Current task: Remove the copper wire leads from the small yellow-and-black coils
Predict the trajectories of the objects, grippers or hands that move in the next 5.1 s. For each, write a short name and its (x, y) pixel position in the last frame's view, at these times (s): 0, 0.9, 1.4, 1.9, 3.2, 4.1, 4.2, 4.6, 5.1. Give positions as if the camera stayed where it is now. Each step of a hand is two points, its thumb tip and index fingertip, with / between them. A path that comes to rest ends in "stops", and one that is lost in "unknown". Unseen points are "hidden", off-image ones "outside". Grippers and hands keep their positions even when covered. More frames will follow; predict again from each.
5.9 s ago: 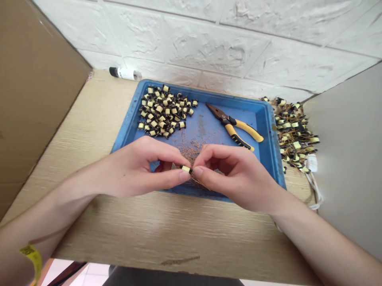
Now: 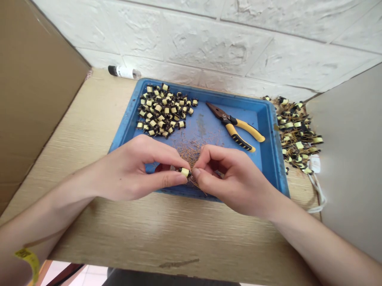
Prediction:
small yellow-and-black coil with copper leads: (186, 172) (181, 170) (180, 169) (181, 169) (181, 175) (179, 164) stops
left hand: (187, 177)/(185, 184) (183, 176)/(186, 184) (183, 175)/(187, 183) (183, 174)/(186, 181) (182, 178)/(181, 188) (182, 168)/(183, 177) stops
right hand: (192, 174)/(200, 181) (196, 163)/(201, 173) (184, 177)/(190, 173) (177, 184)/(193, 179) (201, 149)/(210, 158) (185, 183)/(206, 189) (183, 188)/(202, 189) (187, 187)/(194, 185) (188, 187)/(193, 182)

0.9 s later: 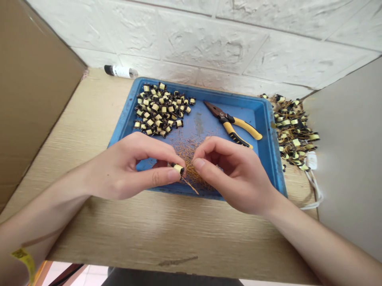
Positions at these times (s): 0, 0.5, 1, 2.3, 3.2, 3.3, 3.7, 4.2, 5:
left hand: (180, 174)/(183, 182) (180, 173)/(184, 181) (181, 172)/(184, 179) (180, 176)/(178, 186) (179, 166)/(180, 175) (179, 166)/(180, 175) (179, 167)/(181, 177) (180, 168)/(181, 177) (177, 171)/(174, 182)
right hand: (193, 161)/(198, 170) (181, 175)/(187, 171) (174, 181)/(190, 177) (198, 147)/(206, 156) (181, 180)/(202, 186) (180, 185)/(199, 186) (184, 185)/(191, 183) (184, 185)/(190, 180) (182, 183)/(177, 193)

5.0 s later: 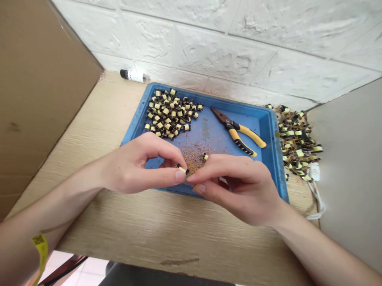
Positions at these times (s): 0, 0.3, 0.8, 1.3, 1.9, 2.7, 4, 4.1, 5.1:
left hand: (186, 173)/(182, 183) (185, 172)/(183, 182) (186, 172)/(184, 181) (189, 175)/(190, 183) (190, 176)/(191, 186) (190, 175)/(193, 181) (190, 175)/(190, 182) (191, 174)/(191, 181) (189, 171)/(192, 178)
right hand: (191, 185)/(187, 194) (193, 180)/(193, 188) (194, 179)/(195, 188) (190, 175)/(193, 182) (190, 176)/(199, 182) (195, 171)/(198, 179) (186, 190)/(199, 185) (189, 185)/(199, 183) (196, 172)/(202, 178)

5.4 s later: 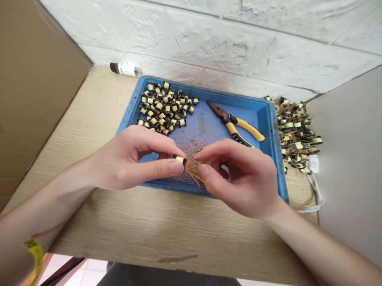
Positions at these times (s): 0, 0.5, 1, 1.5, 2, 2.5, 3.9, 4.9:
right hand: (199, 165)/(197, 168) (191, 168)/(193, 176) (190, 170)/(196, 181) (193, 167)/(198, 177) (192, 166)/(192, 172) (194, 164)/(197, 176) stops

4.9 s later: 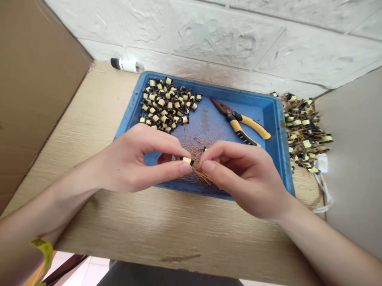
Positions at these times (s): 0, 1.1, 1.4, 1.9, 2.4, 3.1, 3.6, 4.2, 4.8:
left hand: (190, 165)/(189, 173) (190, 168)/(190, 174) (191, 167)/(192, 172) (192, 167)/(192, 172) (192, 168)/(191, 172) (191, 169)/(192, 175) (192, 170)/(184, 183) (189, 168)/(194, 178) (191, 167)/(193, 176)
right hand: (198, 163)/(203, 176) (192, 170)/(198, 181) (196, 163)/(203, 178) (195, 167)/(200, 176) (196, 167)/(201, 177) (195, 168)/(200, 176) (197, 166)/(201, 177) (196, 163)/(193, 167) (195, 169)/(196, 173)

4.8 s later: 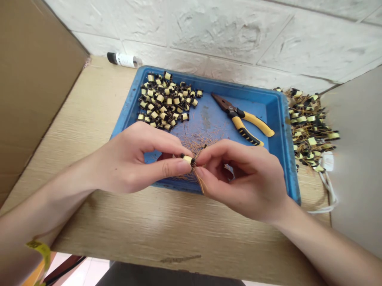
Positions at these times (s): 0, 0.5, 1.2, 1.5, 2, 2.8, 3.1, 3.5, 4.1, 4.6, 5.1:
left hand: (191, 165)/(194, 175) (192, 169)/(190, 179) (193, 170)/(186, 181) (191, 167)/(191, 176) (192, 165)/(185, 175) (191, 168)/(190, 176) (191, 168)/(187, 177) (192, 168)/(189, 177) (191, 170)/(187, 179) (192, 170)/(186, 181) (193, 169)/(182, 183)
right hand: (195, 168)/(197, 172) (198, 168)/(203, 178) (194, 168)/(198, 173) (201, 164)/(199, 173) (199, 165)/(201, 169) (196, 174)/(202, 177) (196, 170)/(203, 176) (194, 173)/(200, 175) stops

